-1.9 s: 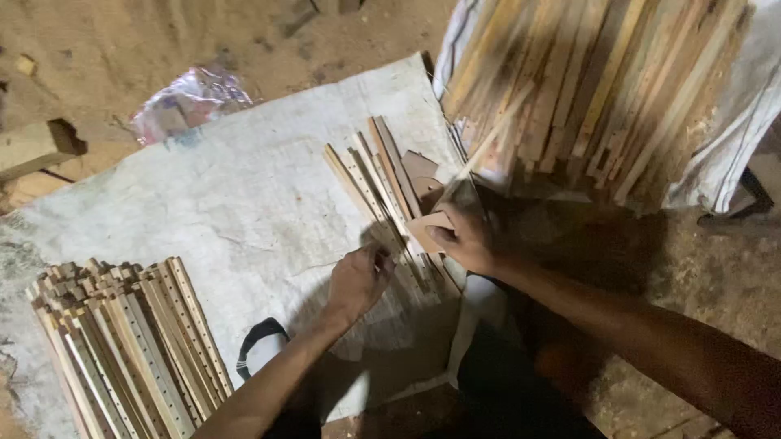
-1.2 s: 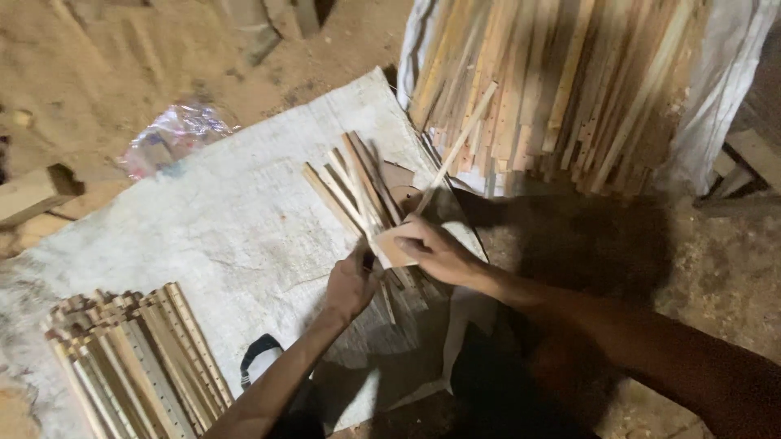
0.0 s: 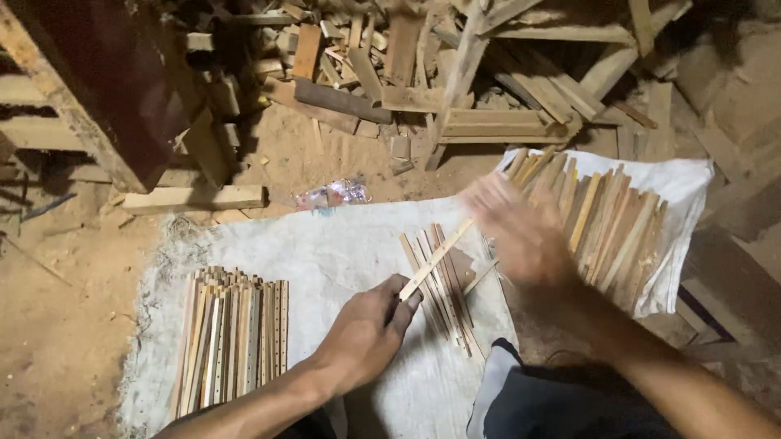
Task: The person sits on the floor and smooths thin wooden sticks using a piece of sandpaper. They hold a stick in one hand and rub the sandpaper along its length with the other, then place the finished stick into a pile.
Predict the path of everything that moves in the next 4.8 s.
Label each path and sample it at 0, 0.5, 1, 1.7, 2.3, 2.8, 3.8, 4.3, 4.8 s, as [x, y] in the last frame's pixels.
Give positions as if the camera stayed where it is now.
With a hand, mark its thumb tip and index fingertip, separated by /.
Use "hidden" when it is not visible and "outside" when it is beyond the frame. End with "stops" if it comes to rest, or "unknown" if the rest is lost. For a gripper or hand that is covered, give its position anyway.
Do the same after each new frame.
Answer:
brown sandpaper piece: [483, 195] [492, 205] [443, 235] [503, 199] [441, 240] [465, 217] [473, 220] [477, 222] [449, 239]
pale drilled wooden stick: [449, 244] [457, 238] [467, 222] [463, 243] [466, 230] [459, 239] [465, 243] [459, 249] [467, 235]
left hand: [412, 297]/[410, 305] [418, 287]/[415, 296] [420, 285]/[415, 288] [420, 287]/[408, 299] [424, 281]/[415, 295] [427, 292]/[425, 305] [426, 291]/[411, 311] [429, 291]/[416, 311] [426, 297]/[421, 303]
right hand: [521, 201]/[473, 194] [490, 237]/[471, 210] [436, 271]/[425, 247] [493, 230]/[478, 202] [444, 272]/[421, 251] [464, 247]/[447, 226] [502, 225]/[485, 202] [482, 244]/[465, 229] [446, 266]/[432, 252]

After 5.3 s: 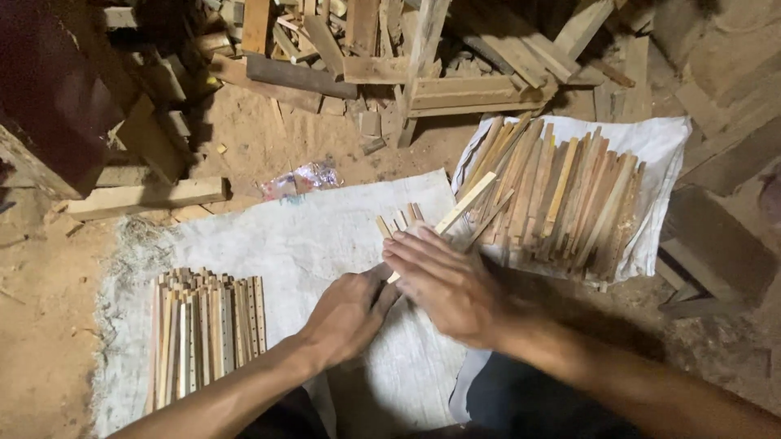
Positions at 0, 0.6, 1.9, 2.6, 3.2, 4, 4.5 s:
brown sandpaper piece: [419, 234] hidden [463, 198] hidden hidden hidden hidden
pale drilled wooden stick: [443, 226] [437, 243] [433, 244] [435, 239] [441, 238] [438, 230] [437, 218]
left hand: [401, 287]/[396, 288] [405, 295]/[396, 308] [399, 300]/[396, 295] [396, 291]/[390, 283] [403, 301]/[398, 291] [406, 280]/[398, 293] [419, 267]/[414, 263]
right hand: [408, 277]/[390, 255] [447, 242]/[433, 218] [456, 226]/[436, 208] [430, 255]/[413, 237] [473, 221]/[456, 208] [463, 218]/[435, 200] [443, 228]/[425, 205]

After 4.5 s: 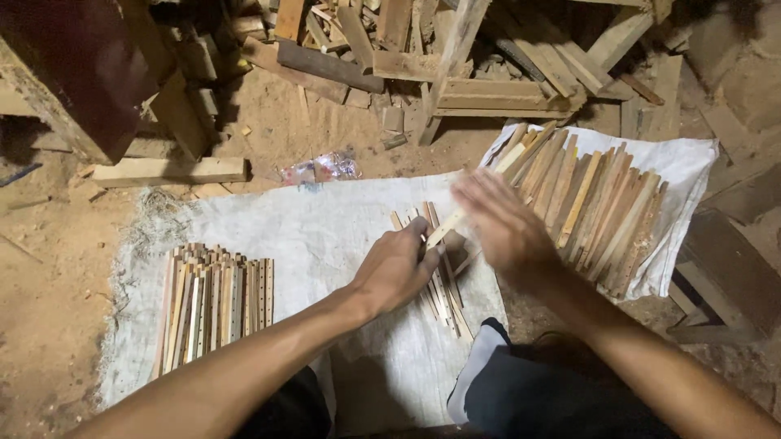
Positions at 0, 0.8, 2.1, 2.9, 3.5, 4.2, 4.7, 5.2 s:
brown sandpaper piece: hidden hidden [511, 193] hidden hidden [471, 217] [472, 206] [473, 194]
pale drilled wooden stick: [461, 212] [476, 228] [469, 231] [455, 232] [463, 235] [454, 218] [459, 217] [463, 217]
left hand: [439, 258]/[433, 254] [451, 258]/[439, 254] [428, 281]/[419, 283] [420, 287]/[415, 287] [430, 296]/[424, 289] [441, 264]/[432, 290] [417, 272]/[427, 264] [422, 263]/[411, 269]
right hand: [465, 223]/[450, 198] [470, 235]/[455, 218] [488, 236]/[471, 207] [457, 253]/[436, 235] [497, 211]/[487, 194] [492, 207]/[475, 202] [454, 276]/[437, 274] [467, 232]/[442, 209]

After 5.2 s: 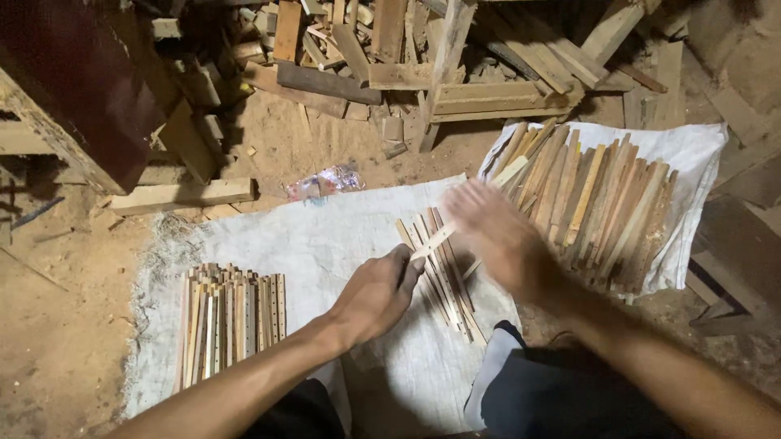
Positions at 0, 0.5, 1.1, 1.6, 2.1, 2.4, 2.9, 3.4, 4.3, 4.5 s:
brown sandpaper piece: [464, 201] [471, 203] [479, 206] [457, 220] [450, 225] [525, 180] [473, 217] [479, 165] [258, 288] [245, 317]
pale drilled wooden stick: [456, 223] [461, 225] [465, 229] [466, 222] [465, 220] [467, 229] [461, 228] [435, 221] [261, 326] [250, 349]
left hand: [419, 272]/[409, 277] [415, 281]/[409, 281] [420, 271]/[414, 288] [421, 282]/[416, 280] [421, 286]/[414, 281] [417, 295]/[412, 294] [424, 282]/[422, 280] [397, 261]/[403, 272] [260, 362]/[252, 357] [252, 389]/[245, 386]
right hand: [460, 239]/[434, 217] [500, 212]/[476, 193] [484, 225]/[461, 209] [464, 248]/[440, 225] [447, 258]/[431, 244] [503, 208]/[493, 178] [471, 229]/[456, 209] [474, 193]/[462, 166] [264, 270]/[264, 271] [246, 303]/[249, 302]

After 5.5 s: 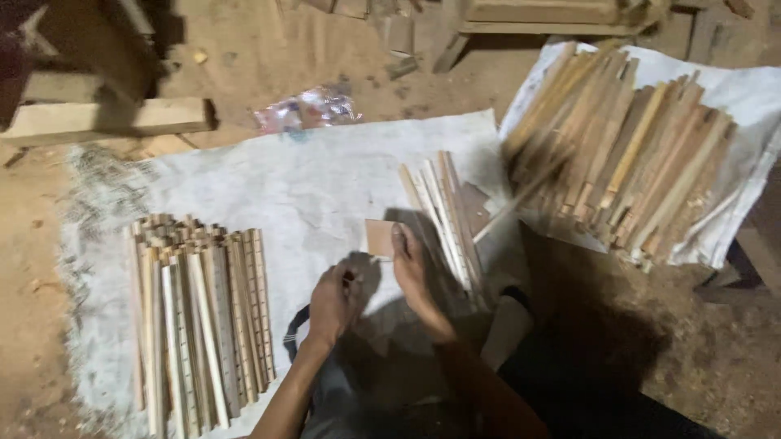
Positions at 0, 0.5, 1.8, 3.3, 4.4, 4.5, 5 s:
brown sandpaper piece: [382, 238] [437, 243] [508, 143] [566, 192] [544, 211] [486, 256] [475, 259]
pinkish drilled wooden stick: hidden [424, 234] [420, 173] [517, 235] [503, 251] [522, 232] [515, 241]
left hand: [357, 281]/[352, 273] [428, 263]/[418, 243] [404, 237]/[406, 251] [449, 298]/[444, 316] [445, 313]/[436, 304] [444, 312]/[432, 298] [447, 318]/[445, 315]
right hand: [393, 230]/[392, 222] [455, 230]/[449, 228] [542, 149]/[495, 145] [573, 238]/[540, 197] [554, 247]/[515, 210] [492, 269]/[457, 263] [490, 282]/[440, 265]

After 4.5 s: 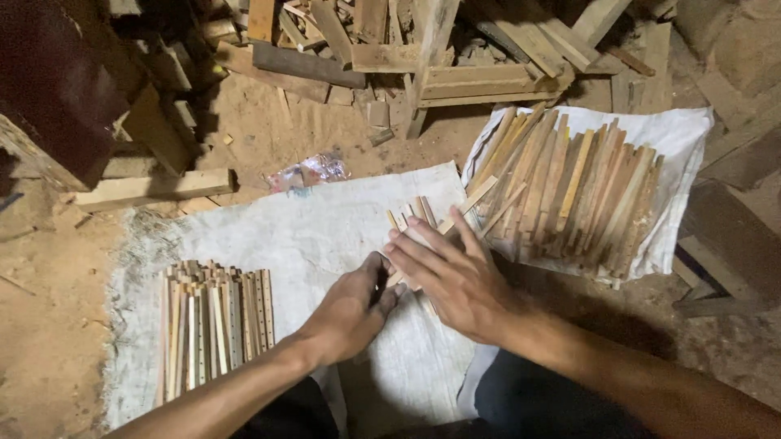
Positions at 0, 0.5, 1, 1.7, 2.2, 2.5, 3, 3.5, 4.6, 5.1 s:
brown sandpaper piece: [419, 244] [411, 247] [417, 250] [482, 189] [451, 208] [460, 195] [491, 178] [492, 201] hidden [424, 232]
pinkish drilled wooden stick: [444, 227] [435, 230] [440, 225] [438, 230] [439, 229] [435, 223] [445, 221] [447, 225] [350, 150] [445, 176]
left hand: [394, 290]/[386, 282] [390, 287]/[394, 291] [393, 276]/[389, 275] [395, 282]/[388, 281] [390, 269]/[392, 271] [383, 267]/[391, 259] [388, 266]/[383, 255] [388, 271]/[386, 254] [406, 241]/[407, 245] [409, 261]/[406, 275]
right hand: [428, 257]/[395, 247] [428, 266]/[383, 250] [429, 260]/[393, 241] [472, 219]/[445, 189] [456, 230]/[431, 208] [459, 231]/[436, 197] [487, 204]/[461, 177] [485, 204]/[463, 186] [415, 278]/[423, 286] [433, 254]/[399, 241]

